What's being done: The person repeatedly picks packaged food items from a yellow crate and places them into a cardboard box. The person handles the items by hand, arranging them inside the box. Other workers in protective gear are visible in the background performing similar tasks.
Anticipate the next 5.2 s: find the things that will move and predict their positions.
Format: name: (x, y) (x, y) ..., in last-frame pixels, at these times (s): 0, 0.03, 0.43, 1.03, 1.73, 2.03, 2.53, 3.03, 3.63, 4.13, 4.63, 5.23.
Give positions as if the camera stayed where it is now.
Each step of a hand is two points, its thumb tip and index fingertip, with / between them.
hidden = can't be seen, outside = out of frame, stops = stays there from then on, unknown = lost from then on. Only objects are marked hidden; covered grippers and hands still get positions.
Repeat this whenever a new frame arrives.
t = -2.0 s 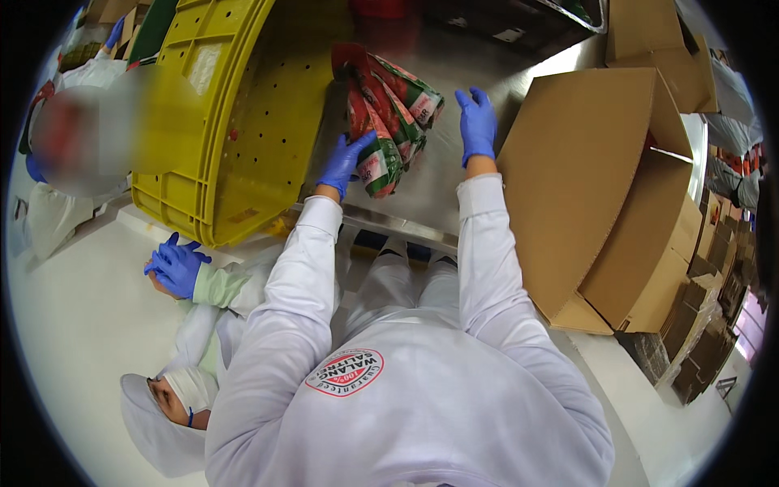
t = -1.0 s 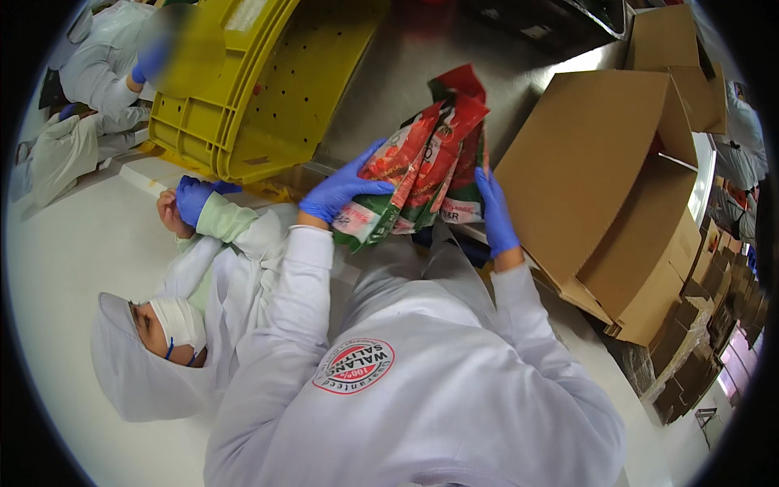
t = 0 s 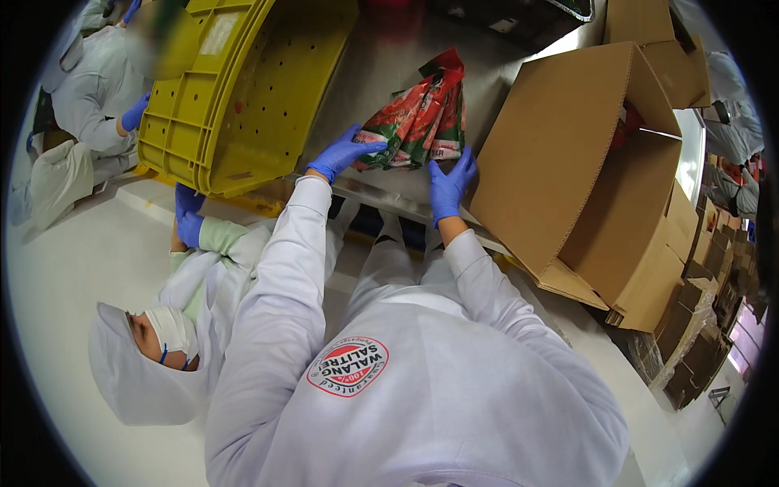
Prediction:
bundle of red and green tocino pouches: (420, 119) (418, 120) (424, 113) (397, 129) (697, 276) (675, 225) (587, 200) (577, 187) (555, 137) (544, 111) (551, 130) (553, 133)
left hand: (384, 145)/(363, 124) (382, 140)/(361, 123) (370, 133)/(368, 137) (355, 150)/(386, 157) (607, 306)/(611, 221) (613, 284)/(612, 223) (609, 191)/(603, 137) (566, 193)/(561, 162) (560, 166)/(564, 145) (544, 124)/(537, 109) (558, 141)/(549, 115) (569, 141)/(567, 128)
right hand: (431, 157)/(467, 143) (431, 152)/(467, 136) (452, 58)/(464, 56) (426, 77)/(430, 72) unknown

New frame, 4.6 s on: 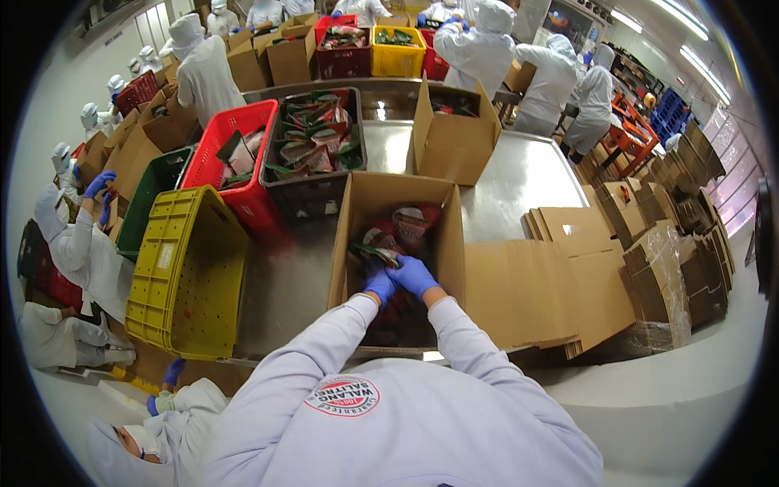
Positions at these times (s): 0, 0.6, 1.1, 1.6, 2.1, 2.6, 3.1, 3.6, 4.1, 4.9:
bundle of red and green tocino pouches: (381, 263) (375, 267) (394, 279) (386, 270) (378, 271) (369, 281) (369, 278) (374, 276) (386, 278) (383, 268)
left hand: (397, 267)/(385, 253) (391, 261)/(387, 253) (398, 276)/(385, 258) (392, 268)/(383, 257) (392, 263)/(384, 248) (371, 265)/(366, 256) (373, 257)/(369, 247) (354, 250)/(350, 252) (387, 272)/(379, 272) (403, 269)/(398, 271)
right hand: (386, 268)/(395, 258) (380, 264)/(393, 259) (415, 261)/(420, 262) (398, 271)/(399, 259) (380, 276)/(395, 253) (368, 272)/(381, 260) (372, 265)/(381, 256) (403, 265)/(406, 251) (405, 262)/(413, 254) (401, 256)/(408, 261)

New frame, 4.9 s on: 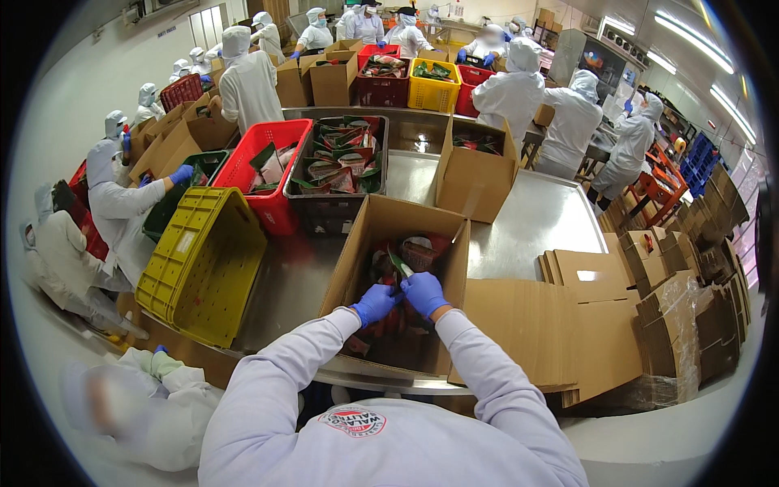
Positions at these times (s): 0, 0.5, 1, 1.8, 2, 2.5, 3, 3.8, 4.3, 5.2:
bundle of red and green tocino pouches: (389, 292) (373, 262) (245, 277) (321, 265) (321, 265) (321, 265) (321, 265) (319, 282) (324, 298) (313, 349)
open cardboard box: (399, 286) (399, 286) (399, 286) (412, 294) (427, 291) (427, 285) stops
left hand: (403, 293)/(400, 294) (323, 238)/(327, 217) (209, 249)/(217, 234) (341, 315)/(347, 312) (368, 321)/(368, 315) (358, 329)/(358, 324) (283, 297)/(288, 296) (278, 278)/(281, 283) (294, 300)/(299, 309) (302, 368)/(306, 364)
right hand: (402, 280)/(410, 286) (401, 195)/(402, 196) (451, 323)/(459, 298) (468, 319)/(466, 291) (492, 307)/(486, 279) (458, 245)/(455, 228) (315, 233)/(323, 228) (363, 279)/(366, 289) (350, 281)/(346, 288) (307, 333)/(305, 321)

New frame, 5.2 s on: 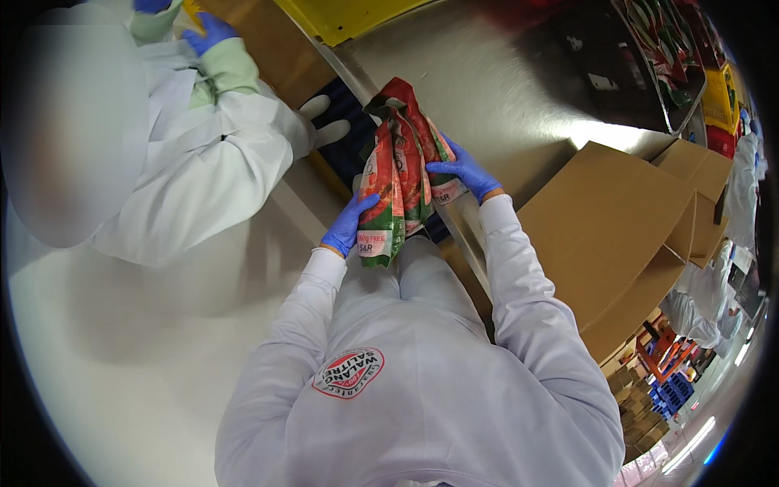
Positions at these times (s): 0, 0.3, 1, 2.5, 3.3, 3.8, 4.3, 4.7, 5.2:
bundle of red and green tocino pouches: (400, 170) (404, 191) (403, 191) (413, 150) (416, 159) (418, 160) (423, 159) (420, 160) (411, 155)
left hand: (376, 199)/(379, 186) (369, 238)/(369, 211) (367, 203)/(378, 201) (391, 154)/(394, 148) (428, 201)/(391, 161) (424, 200)/(396, 168) (430, 199)/(403, 165) (424, 199)/(399, 167) (421, 200)/(377, 165)
right hand: (430, 168)/(430, 136) (446, 177)/(460, 140) (447, 157)/(436, 149) (458, 142)/(492, 133) (433, 201)/(449, 185) (428, 205)/(435, 203) (431, 204)/(439, 201) (432, 204)/(438, 200) (423, 203)/(439, 196)

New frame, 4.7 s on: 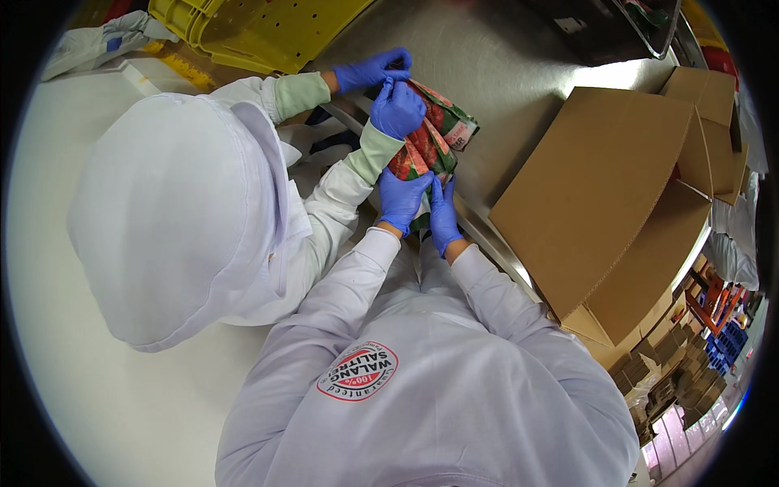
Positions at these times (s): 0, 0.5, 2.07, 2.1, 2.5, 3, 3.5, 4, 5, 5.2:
bundle of red and green tocino pouches: (426, 140) (417, 137) (422, 134) (421, 135) (418, 129) (406, 128) (417, 132) (405, 134) (419, 138) (419, 138)
yellow plastic crate: (262, 29) (262, 29) (262, 29) (262, 29) (262, 29) (262, 29) (262, 29) outside (314, 13) (308, 82)
left hand: (429, 175)/(403, 152) (427, 176)/(385, 154) (423, 164)/(385, 149) (423, 164)/(385, 148) (421, 159)/(389, 136) (411, 163)/(365, 147) (403, 178)/(375, 171) (275, 74)/(250, 76) (226, 57)/(241, 65) (257, 70)/(226, 66)
right hand: (439, 178)/(449, 172) (431, 178)/(449, 168) (436, 168)/(448, 166) (435, 169)/(448, 167) (431, 166)/(447, 162) (433, 170)/(438, 166) (441, 147)/(463, 129) (433, 119)/(439, 108) (464, 169)/(466, 162) (478, 173)/(482, 165)

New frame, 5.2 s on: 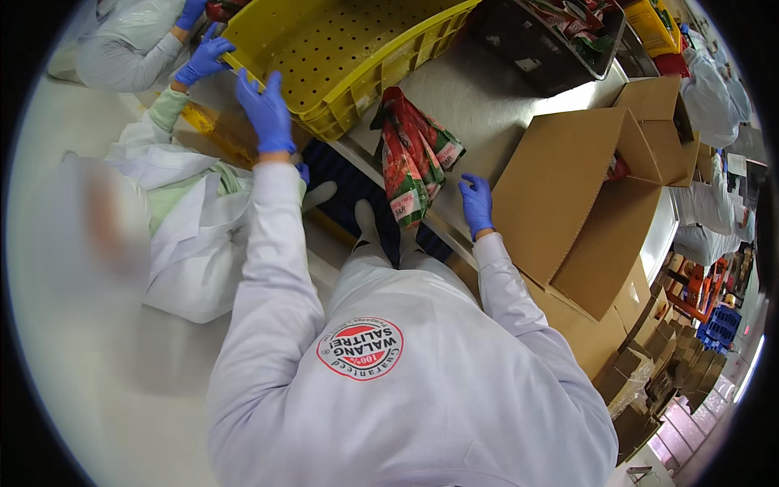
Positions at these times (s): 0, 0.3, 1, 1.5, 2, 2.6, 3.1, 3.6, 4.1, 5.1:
bundle of red and green tocino pouches: (414, 152) (414, 152) (408, 158) (417, 177) (387, 168) (386, 167) (393, 170) (408, 173) (413, 176) (411, 169)
left hand: (275, 75)/(245, 69) (378, 184)/(370, 184) (385, 197)/(379, 183) (370, 240)/(372, 196) (354, 193)/(356, 193) (373, 227)/(336, 203) (354, 195)/(326, 177) (350, 181)/(344, 180) (345, 179)/(341, 176) (348, 171)/(343, 169)
right hand: (462, 184)/(465, 178) (453, 125)/(453, 124) (439, 149)/(437, 142) (456, 200)/(479, 167) (417, 165)/(423, 156) (419, 113)/(402, 119) (487, 157)/(457, 155) (464, 150)/(460, 149) (465, 138)/(450, 138) (445, 141)/(447, 138)

